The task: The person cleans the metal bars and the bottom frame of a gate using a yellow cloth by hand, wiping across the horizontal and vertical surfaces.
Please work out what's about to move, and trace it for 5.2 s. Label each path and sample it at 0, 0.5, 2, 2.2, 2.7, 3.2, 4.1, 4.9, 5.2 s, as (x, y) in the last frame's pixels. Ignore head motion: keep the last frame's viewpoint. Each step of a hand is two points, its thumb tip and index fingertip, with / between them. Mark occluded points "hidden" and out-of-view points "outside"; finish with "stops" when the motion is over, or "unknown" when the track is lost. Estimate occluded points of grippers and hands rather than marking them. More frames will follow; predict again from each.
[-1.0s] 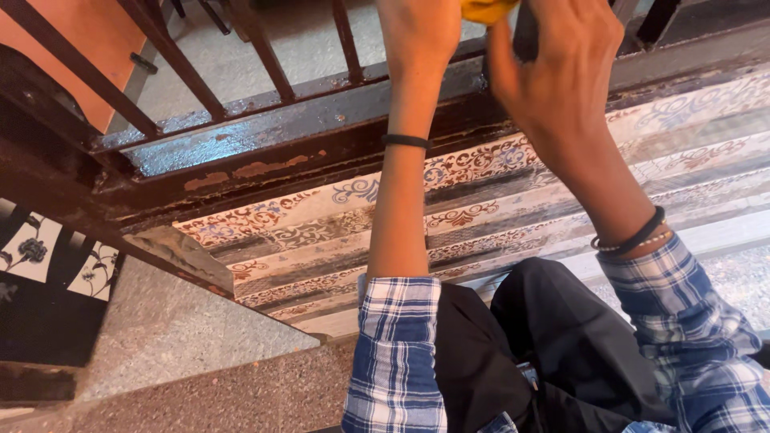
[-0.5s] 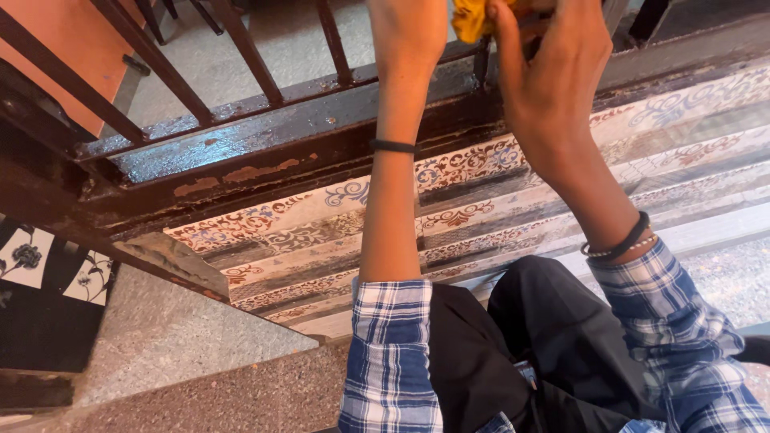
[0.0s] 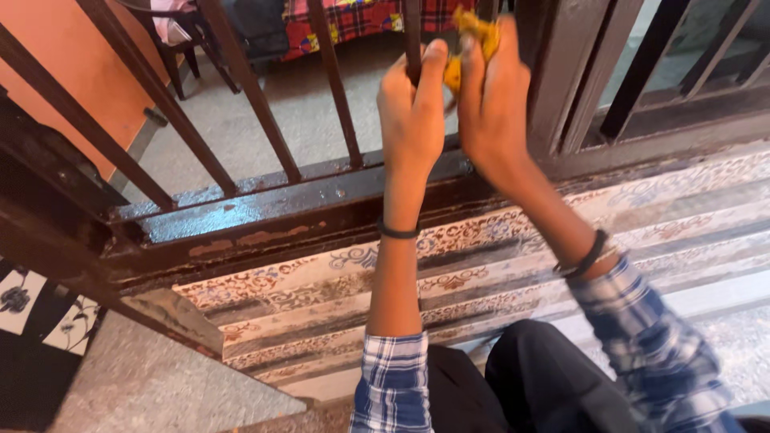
yellow cloth: (469, 46) (472, 105) (480, 133) stops
left hand: (438, 43)/(442, 82) (443, 46)/(439, 87) (448, 62)/(426, 105) (448, 64)/(428, 106) stops
right hand: (472, 41)/(475, 38) (476, 101)/(477, 89) (472, 149)/(502, 94) (470, 140)/(507, 91) (475, 132)/(508, 93) stops

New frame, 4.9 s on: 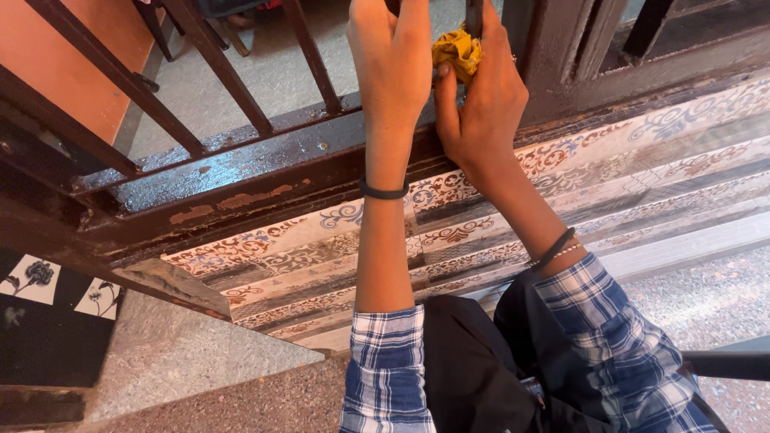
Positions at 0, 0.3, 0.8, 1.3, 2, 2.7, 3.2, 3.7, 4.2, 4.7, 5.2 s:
yellow cloth: (456, 54) (457, 55) (459, 66) (459, 130) (461, 103) (438, 125) (443, 26) (342, 98) (294, 27) (248, 97) (150, 97)
left hand: outside/(404, 33) outside/(404, 38) outside/(406, 25) outside/(406, 10) outside/(411, 8) (439, 119)/(420, 90) outside (377, 121)/(317, 85) (303, 20)/outside (256, 108)/(222, 75) (181, 110)/(116, 87)
right hand: (450, 64)/(488, 9) (451, 64)/(489, 10) (462, 75)/(491, 24) (461, 138)/(444, 116) (427, 140)/(435, 102) (487, 167)/(487, 132) (492, 72)/(514, 25) (435, 15)/(446, 16) (433, 37)/(452, 15) (434, 41)/(456, 44) (435, 43)/(451, 53)

